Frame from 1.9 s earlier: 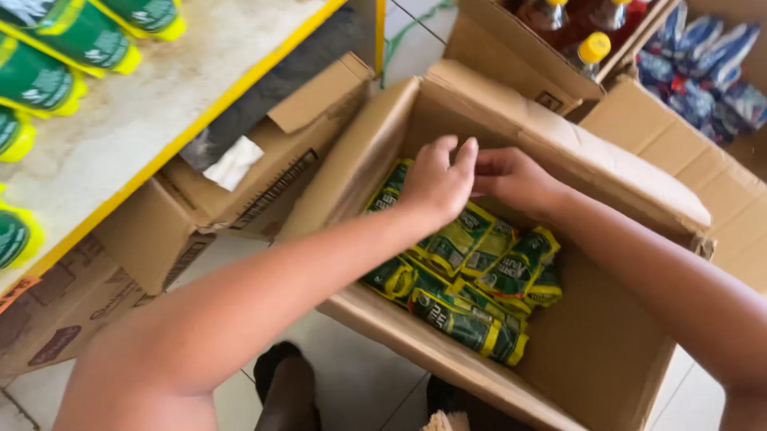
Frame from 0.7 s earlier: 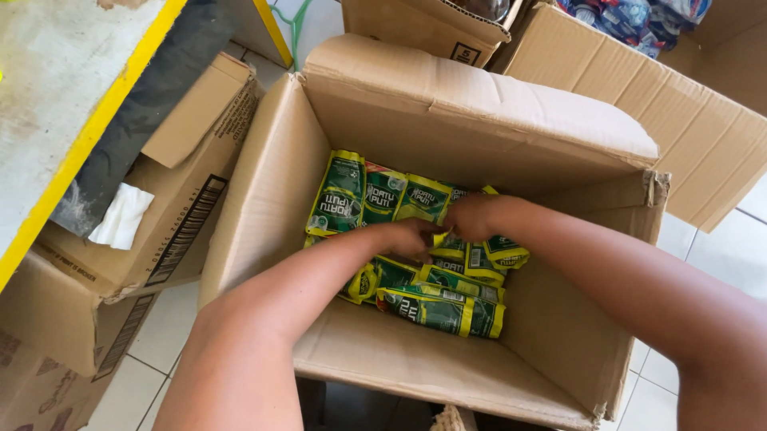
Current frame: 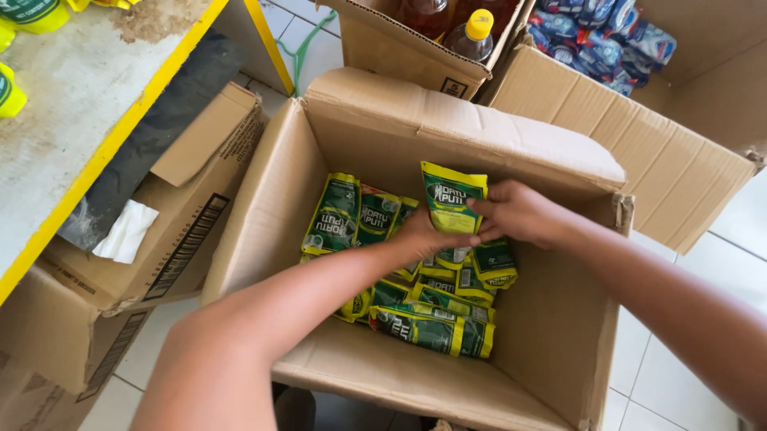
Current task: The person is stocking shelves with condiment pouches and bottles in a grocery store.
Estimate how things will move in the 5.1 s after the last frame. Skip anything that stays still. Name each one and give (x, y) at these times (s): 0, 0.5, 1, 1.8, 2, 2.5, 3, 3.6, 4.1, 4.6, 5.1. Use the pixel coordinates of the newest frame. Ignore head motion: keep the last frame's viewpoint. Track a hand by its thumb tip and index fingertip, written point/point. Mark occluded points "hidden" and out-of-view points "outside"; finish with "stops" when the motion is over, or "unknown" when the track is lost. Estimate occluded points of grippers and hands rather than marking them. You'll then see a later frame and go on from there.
green Datu Puti pouch: (454, 200) (422, 186) (294, 141) (8, 5) outside outside (17, 3) stops
green Datu Puti pouch: (333, 215) (333, 215) (333, 215) (333, 215) (333, 215) (333, 215) (333, 215) (333, 215) (343, 184) (358, 221) (403, 242)
left hand: (475, 245)/(475, 215) (446, 223)/(436, 186) (313, 160)/(332, 135) (69, 55)/(47, 39) (35, 39)/(10, 29) (60, 68)/outside (64, 68)/outside (407, 165)/(391, 158) (371, 172)/(328, 175) (375, 188)/(370, 183) (400, 230)/(404, 218)
right hand: (470, 206)/(467, 219) (469, 188)/(444, 179) (370, 193)/(354, 172) (113, 91)/(78, 9) (105, 67)/(83, 4) (70, 26)/(71, 5) (110, 77)/outside (394, 203)/(390, 180) (364, 217)/(362, 213) (373, 216)/(372, 203) (423, 229)/(420, 230)

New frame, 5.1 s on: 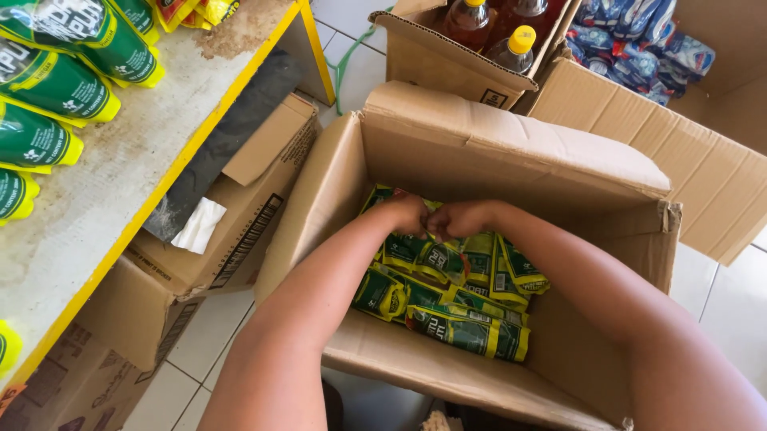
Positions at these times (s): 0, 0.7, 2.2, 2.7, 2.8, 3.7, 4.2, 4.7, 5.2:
green Datu Puti pouch: (425, 254) (439, 229) outside outside outside outside stops
green Datu Puti pouch: (433, 262) (433, 262) (433, 262) (433, 262) (433, 262) (433, 262) (433, 262) (438, 240) (433, 241)
left hand: (422, 241)/(426, 229) (406, 213)/(409, 210) (5, 296)/outside outside outside (28, 343)/(9, 268) (411, 218)/(403, 208) (436, 280)/(424, 254) (442, 294)/(426, 250)
right hand: (445, 241)/(442, 242) (492, 260)/(455, 235) (16, 277)/outside outside outside (115, 246)/(93, 224) (419, 238)/(420, 229) (447, 255)/(452, 256) (443, 250)/(448, 248)

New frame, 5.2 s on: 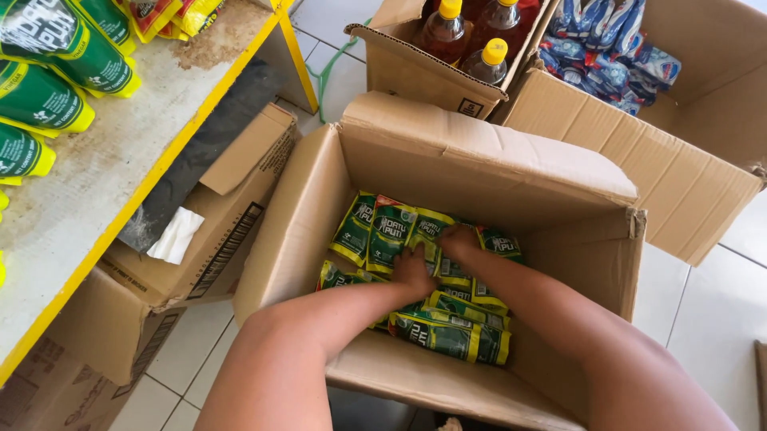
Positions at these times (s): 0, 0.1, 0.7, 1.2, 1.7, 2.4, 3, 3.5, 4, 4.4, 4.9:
green Datu Puti pouch: (428, 235) (428, 236) (423, 246) (401, 232) (121, 146) outside outside outside stops
green Datu Puti pouch: (434, 335) (434, 335) (434, 335) (434, 335) (434, 335) (434, 335) (434, 335) (434, 335) (434, 335) (421, 351) (417, 249)
green Datu Puti pouch: (485, 341) (485, 341) (485, 341) (485, 341) (485, 341) (485, 341) (485, 341) (485, 341) (485, 341) (485, 341) (433, 294)
left hand: (437, 285)/(421, 244) (443, 281)/(419, 236) (418, 246)/(416, 246) (386, 246)/(402, 241) (156, 229)/(158, 201) outside outside (135, 271)/(93, 218) (424, 321)/(420, 307) (399, 345)/(406, 324) (404, 234)/(409, 224)
right hand: (437, 244)/(442, 242) (436, 243)/(445, 234) (435, 237)/(437, 243) (423, 281)/(411, 236) (216, 260)/(183, 131) (19, 235)/outside (9, 243)/outside (226, 230)/(210, 194) (425, 332)/(414, 300) (434, 351)/(424, 320) (439, 234)/(431, 231)

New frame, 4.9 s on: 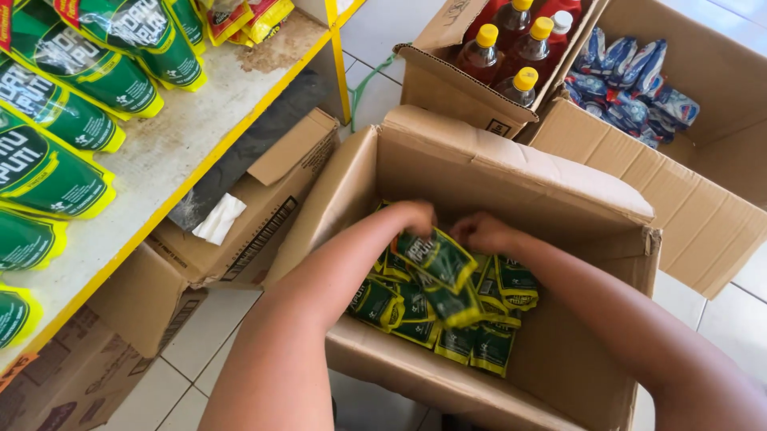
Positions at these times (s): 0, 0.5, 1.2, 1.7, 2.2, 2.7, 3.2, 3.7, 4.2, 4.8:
green Datu Puti pouch: (436, 257) (436, 265) (455, 239) (465, 168) (239, 125) (84, 105) (96, 115) (115, 107) (43, 115) (43, 115)
green Datu Puti pouch: (451, 299) (449, 288) (422, 276) stops
left hand: (426, 242)/(430, 233) (439, 209)/(438, 229) (443, 214)/(443, 230) (416, 195)/(437, 170) (289, 186)/(296, 156) (119, 159)/(90, 157) (134, 184)/(46, 168) (147, 172)/(68, 145) (135, 177)/(112, 135) (423, 214)/(416, 220)
right hand: (459, 243)/(451, 241) (445, 241)/(444, 236) (472, 234)/(467, 238) (505, 158)/(483, 161) (313, 145)/(302, 114) (138, 140)/(130, 114) (145, 135)/(139, 113) (157, 137)/(157, 108) (217, 112)/(206, 101) (421, 218)/(417, 222)

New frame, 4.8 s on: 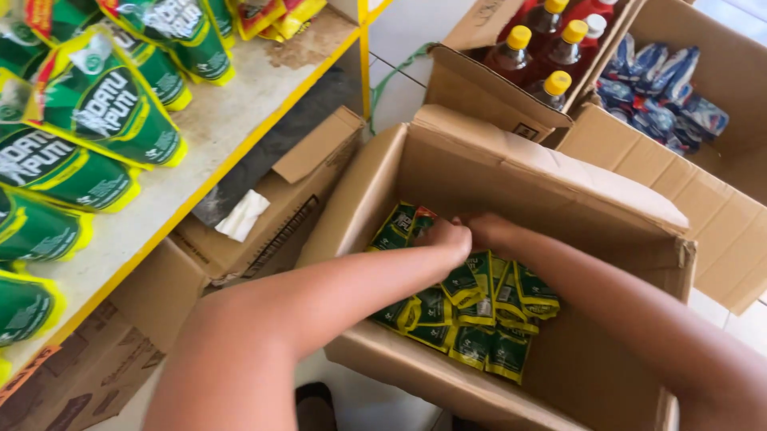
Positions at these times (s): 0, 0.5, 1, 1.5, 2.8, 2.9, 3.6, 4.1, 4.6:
green Datu Puti pouch: (459, 279) (444, 278) (439, 272) (471, 257) (128, 83) (139, 86) (119, 89) (144, 87) (144, 87)
green Datu Puti pouch: (421, 225) (421, 225) (421, 225) (421, 225) (421, 225) (421, 225) (421, 225) (421, 225) (416, 241)
left hand: (458, 219)/(448, 225) (443, 250)/(438, 252) (434, 263)/(432, 256) (463, 242)/(462, 247) (102, 117)/(89, 121) (104, 118)/(95, 121) (147, 147)/(100, 131) (320, 186)/(316, 178) (451, 235)/(445, 233)
right hand: (452, 224)/(447, 227) (448, 258)/(449, 260) (446, 256)/(449, 259) (465, 238)/(455, 240) (170, 141)/(167, 90) (173, 137)/(172, 91) (177, 139)/(172, 85) (338, 169)/(331, 176) (446, 258)/(443, 258)

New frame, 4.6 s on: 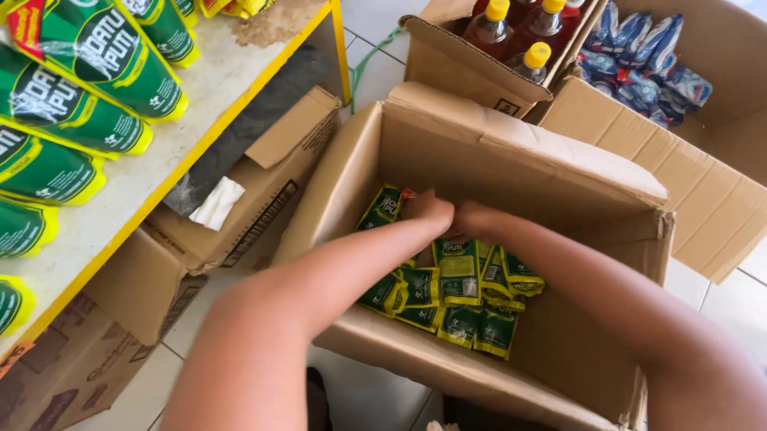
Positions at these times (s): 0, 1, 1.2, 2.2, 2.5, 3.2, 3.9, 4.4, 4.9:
green Datu Puti pouch: (410, 210) (430, 229) (439, 238) (171, 12) (174, 19) (178, 21) (186, 56) stops
left hand: (444, 202)/(439, 201) (440, 226)/(432, 224) (451, 230)/(444, 234) (161, 55)/(167, 72) (171, 69)/(156, 60) (207, 94)/(153, 60) (377, 295)/(382, 298) unknown
right hand: (440, 225)/(436, 225) (442, 229)/(436, 232) (450, 228)/(446, 233) (231, 58)/(221, 21) (226, 63)/(217, 35) (231, 60)/(230, 35) (390, 248)/(381, 248) (435, 314)/(441, 312) (438, 303)/(443, 300)

